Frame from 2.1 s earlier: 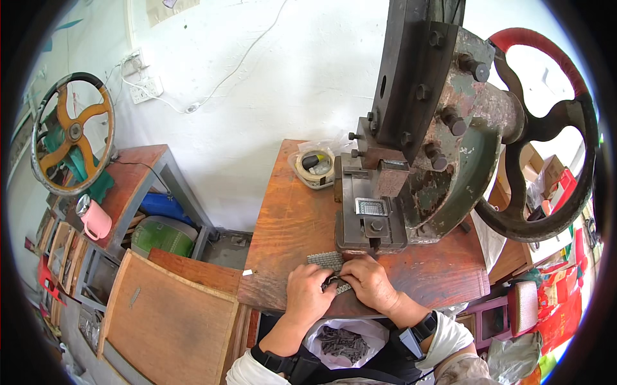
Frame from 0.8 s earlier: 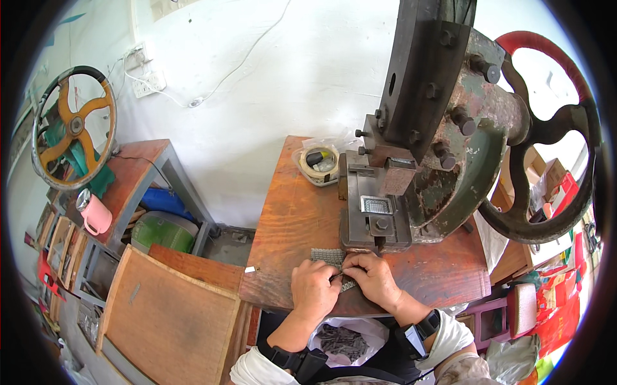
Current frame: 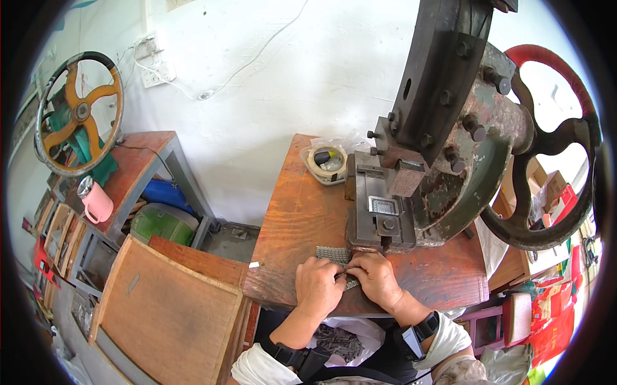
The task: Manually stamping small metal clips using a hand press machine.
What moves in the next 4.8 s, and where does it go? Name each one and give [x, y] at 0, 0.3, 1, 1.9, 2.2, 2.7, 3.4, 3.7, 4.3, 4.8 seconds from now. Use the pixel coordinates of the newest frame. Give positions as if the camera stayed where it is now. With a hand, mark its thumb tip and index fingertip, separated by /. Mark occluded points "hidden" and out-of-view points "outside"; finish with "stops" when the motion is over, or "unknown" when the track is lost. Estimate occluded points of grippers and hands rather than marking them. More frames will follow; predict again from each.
metal link strip: [342, 269] [342, 270] [341, 274] [354, 270] [357, 269] [346, 272] [337, 271] [335, 271] [332, 272] [340, 273]
right hand: [350, 269]/[350, 268] [350, 271]/[350, 269] [359, 278]/[350, 272] [220, 315]/[215, 315] [218, 317]/[221, 317] [389, 280]/[386, 275] [342, 276]/[342, 270] [342, 272]/[340, 268] [343, 275]/[340, 268] [380, 278]/[379, 273]

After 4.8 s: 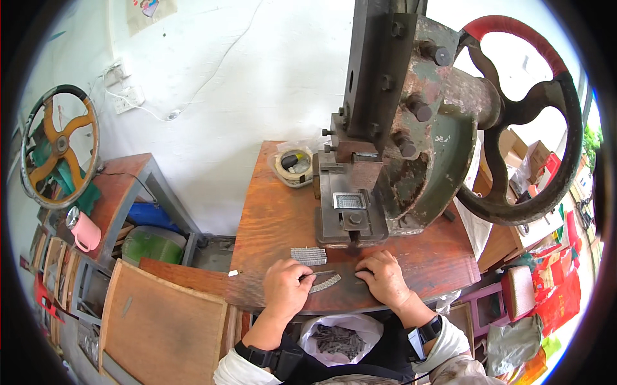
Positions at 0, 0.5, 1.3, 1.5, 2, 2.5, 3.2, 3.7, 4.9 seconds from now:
bunch of metal link strips: [308, 256] [308, 256] [308, 256] [308, 256] [308, 256] [308, 256] [311, 256] [310, 261] [305, 275]
left hand: [312, 276]/[309, 275] [315, 277]/[311, 274] [316, 277]/[314, 274] [317, 276]/[312, 274] [320, 277]/[313, 274] [315, 277]/[311, 275] [308, 268]/[302, 246] [313, 276]/[306, 249] [305, 288]/[292, 262]
right hand: [361, 273]/[359, 268] [330, 274]/[323, 266] [322, 274]/[320, 268] [320, 274]/[318, 270] [321, 271]/[319, 269] [326, 279]/[317, 271] [333, 289]/[331, 278] [320, 275]/[318, 258] [317, 284]/[310, 262]

